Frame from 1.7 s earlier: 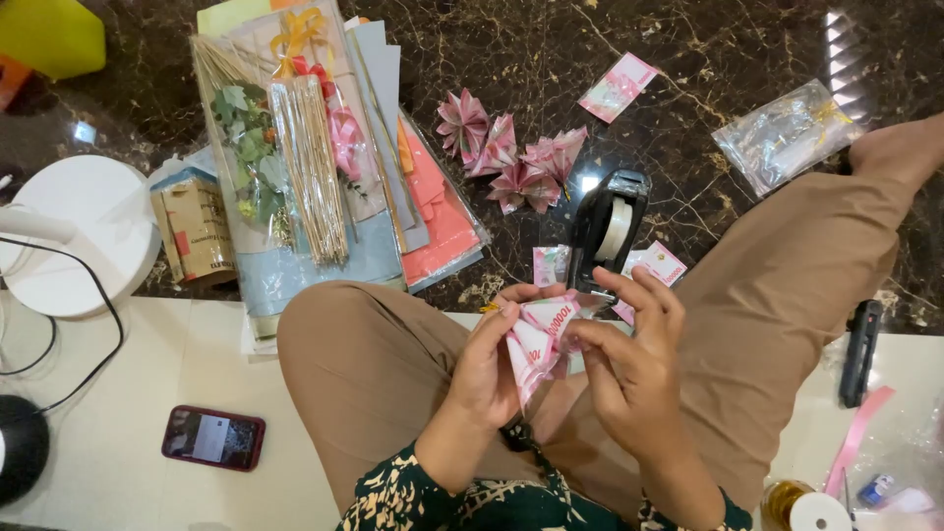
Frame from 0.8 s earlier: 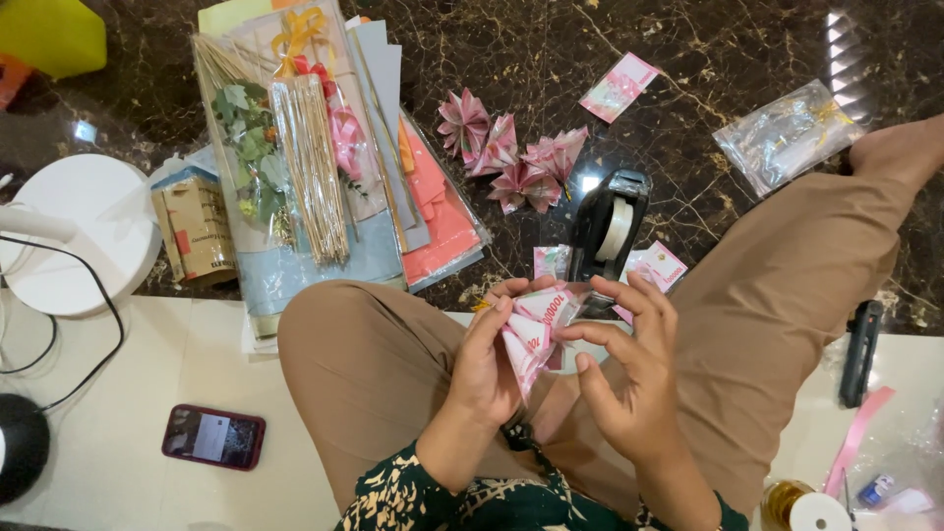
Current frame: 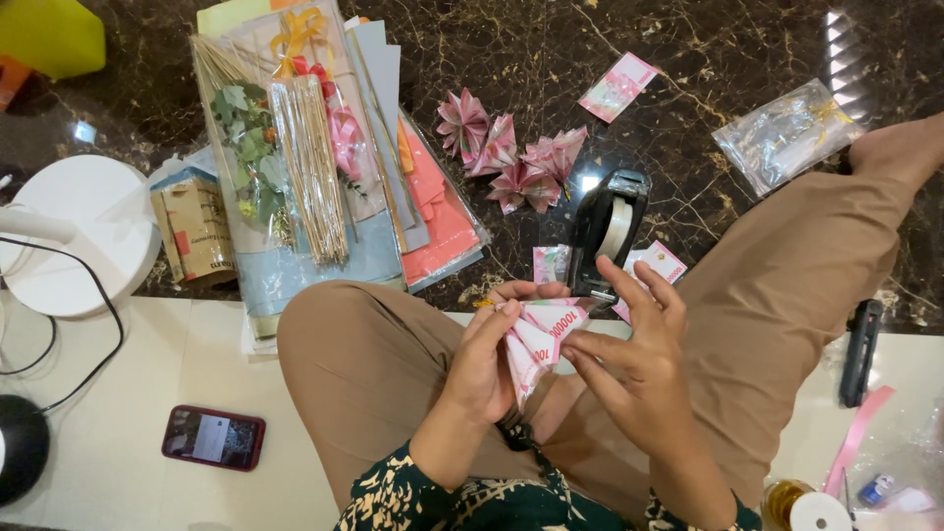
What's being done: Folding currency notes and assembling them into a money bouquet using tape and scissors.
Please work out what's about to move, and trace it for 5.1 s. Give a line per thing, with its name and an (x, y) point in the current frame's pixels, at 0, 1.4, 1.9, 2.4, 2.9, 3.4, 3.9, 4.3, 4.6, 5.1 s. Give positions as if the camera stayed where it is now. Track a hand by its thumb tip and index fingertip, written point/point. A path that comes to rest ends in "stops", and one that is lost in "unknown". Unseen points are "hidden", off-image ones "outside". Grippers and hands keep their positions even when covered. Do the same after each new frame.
pink folded banknote flower: (540, 339) (557, 345) (568, 349) (575, 347) (564, 337) (579, 319) (544, 312) (564, 343) (555, 314) (562, 317)
left hand: (516, 308)/(531, 288) (537, 330)/(540, 300) (526, 317)/(554, 304) (537, 332)/(538, 316) (510, 333)/(517, 323) (533, 329)/(532, 325) (548, 318)/(548, 307) (553, 330)/(542, 316) (550, 319)/(544, 311) (540, 320)/(537, 307)
right hand: (568, 356)/(561, 339) (562, 360)/(562, 336) (564, 350)/(566, 336) (573, 351)/(576, 333) (579, 343)/(582, 340) (616, 312)/(613, 294) (577, 332)/(582, 308) (570, 329)/(572, 314) (594, 322)/(591, 305) (597, 329)/(587, 313)

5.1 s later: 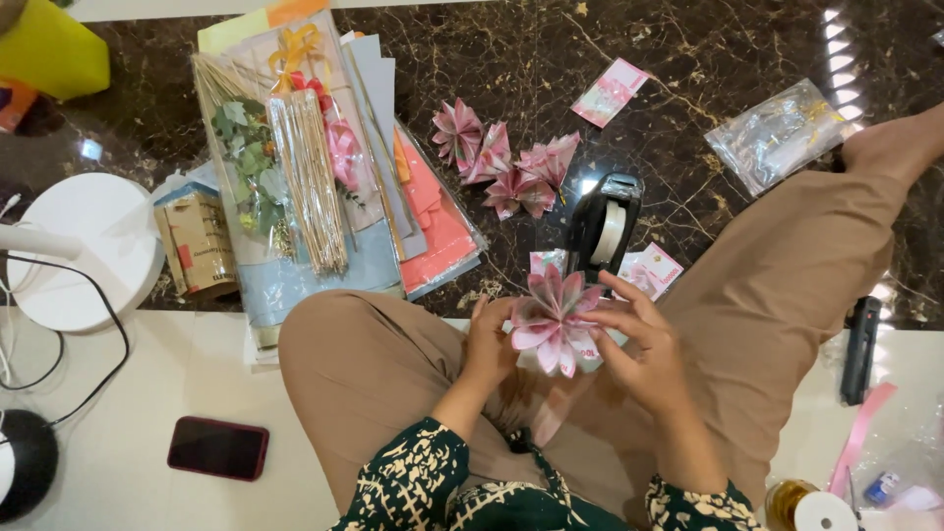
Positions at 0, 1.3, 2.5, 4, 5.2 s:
pink folded banknote flower: (558, 320) (530, 306) (497, 261) (519, 91) (519, 91)
pink banknote: (609, 93) (609, 93) (609, 93) (662, 129) (698, 223)
left hand: (537, 324)/(533, 311) (520, 317)/(518, 309) (499, 296)/(493, 282) (528, 349)/(515, 326) (549, 322)/(542, 295)
right hand: (592, 331)/(582, 315) (588, 313)/(588, 295) (562, 302)/(540, 267) (677, 174)/(648, 161) (693, 265)/(698, 261)

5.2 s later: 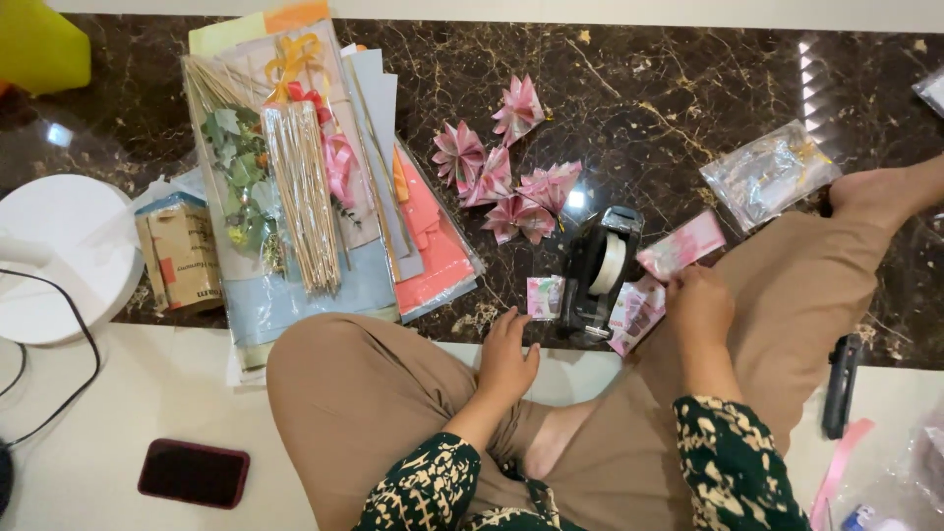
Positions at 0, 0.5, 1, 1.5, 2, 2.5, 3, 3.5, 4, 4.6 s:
black tape dispenser: (599, 274) (592, 292) (597, 278) (620, 200) stops
pink banknote: (680, 246) (649, 289) (649, 289) hidden hidden hidden hidden hidden hidden hidden
pink banknote: (546, 298) (546, 298) (546, 298) (556, 316) (562, 329) (555, 343) hidden hidden hidden hidden
stack of pink banknotes: (636, 313) (636, 313) (636, 313) (636, 313) (600, 341) (592, 335) (549, 336) (538, 341) (532, 336) (528, 322)
left hand: (535, 342)/(529, 315) (541, 345)/(547, 317) (536, 343)/(548, 317) (539, 345)/(547, 332) (544, 345)/(551, 314) (546, 362)/(529, 321) (546, 346)/(521, 320) (519, 342)/(509, 327) (532, 339)/(514, 327) (511, 311)/(497, 295)
right hand: (675, 287)/(680, 282) (577, 362)/(605, 329) (587, 333)/(606, 311) (598, 267)/(620, 244) (609, 318)/(612, 297) (598, 342)/(625, 325) (562, 344)/(565, 323) (572, 351)/(578, 339) (542, 350)/(554, 330) (567, 310)/(571, 300)

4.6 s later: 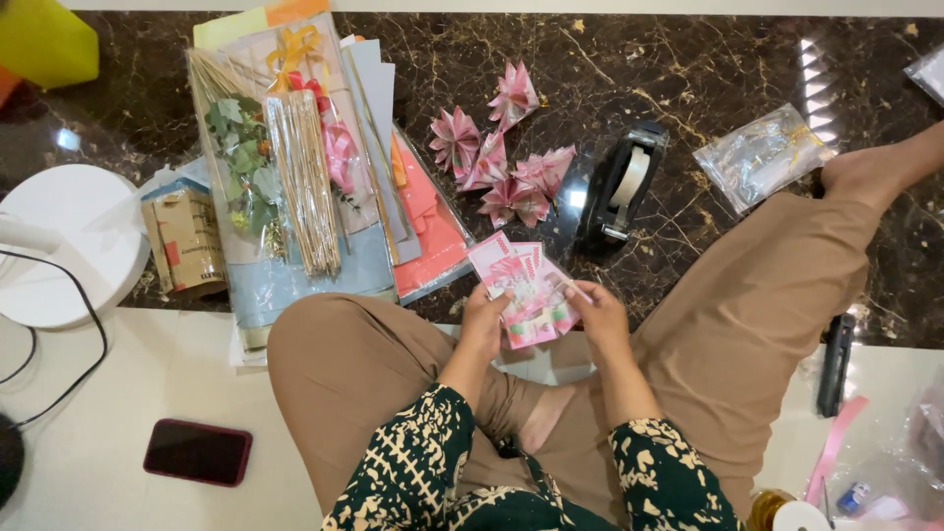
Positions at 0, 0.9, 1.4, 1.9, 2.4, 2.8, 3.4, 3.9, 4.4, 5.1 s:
stack of pink banknotes: (524, 291) (547, 291) (556, 297) (558, 287) (551, 287) (548, 293) (508, 287) (486, 278) (476, 298) (503, 295)
left hand: (510, 294)/(497, 279) (542, 309)/(532, 293) (548, 329)/(538, 312) (524, 296)/(526, 295) (514, 289)/(521, 282) (515, 293)/(504, 275) (517, 283)/(516, 280) (476, 269)/(475, 258) (471, 289)/(470, 279) (505, 294)/(500, 282)
right hand: (565, 293)/(570, 284) (553, 298)/(563, 285) (563, 291)/(575, 281) (585, 283)/(590, 279) (563, 297)/(568, 293) (583, 303)/(601, 291) (533, 322)/(532, 311) (518, 359)/(517, 322) (552, 306)/(553, 290) (579, 314)/(610, 288)

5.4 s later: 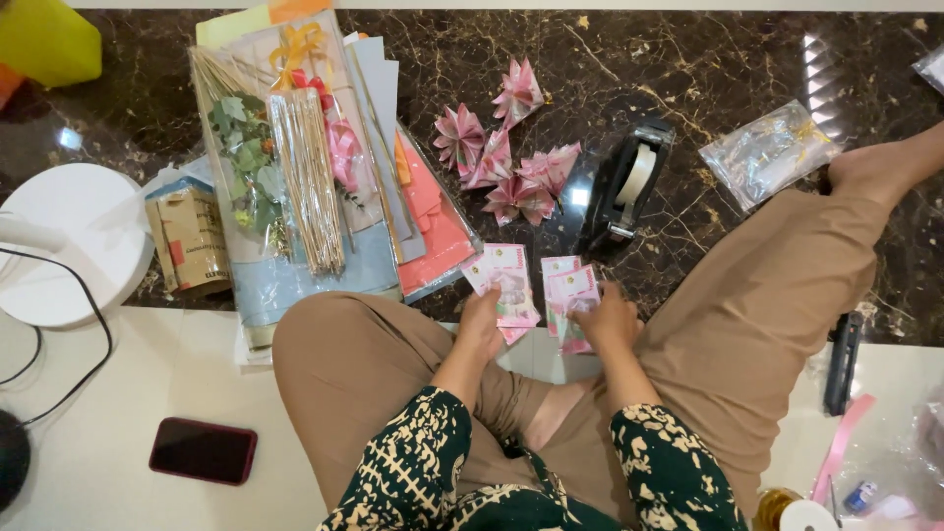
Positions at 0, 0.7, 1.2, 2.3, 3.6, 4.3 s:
stack of pink banknotes: (509, 291) (551, 291) (541, 288) (504, 274) (554, 286) (544, 305)
left hand: (493, 285)/(491, 283) (517, 287)/(517, 287) (529, 298)/(520, 287) (513, 279)/(500, 270) (510, 304)/(505, 273) (547, 315)/(536, 290)
right hand: (572, 315)/(599, 288) (573, 294)/(581, 293) (566, 299)/(569, 285) (540, 336)/(524, 325) (581, 286)/(587, 281) (551, 298)/(553, 280)

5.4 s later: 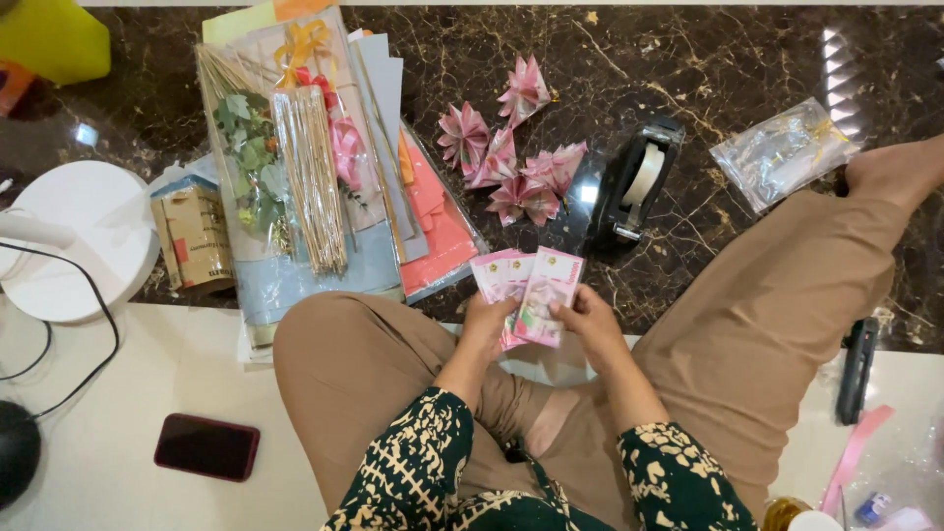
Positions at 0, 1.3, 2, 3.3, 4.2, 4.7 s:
stack of pink banknotes: (529, 296) (548, 294) (544, 295) (546, 306) (508, 290) (495, 294)
left hand: (524, 300)/(513, 286) (506, 286)/(526, 284) (528, 296)/(528, 295) (530, 308)/(538, 297) (503, 277)/(499, 250) (474, 272)/(457, 255)
right hand: (548, 306)/(555, 291) (562, 298)/(567, 285) (559, 299)/(564, 289) (554, 307)/(544, 294) (539, 312)/(544, 305) (531, 321)/(536, 313)

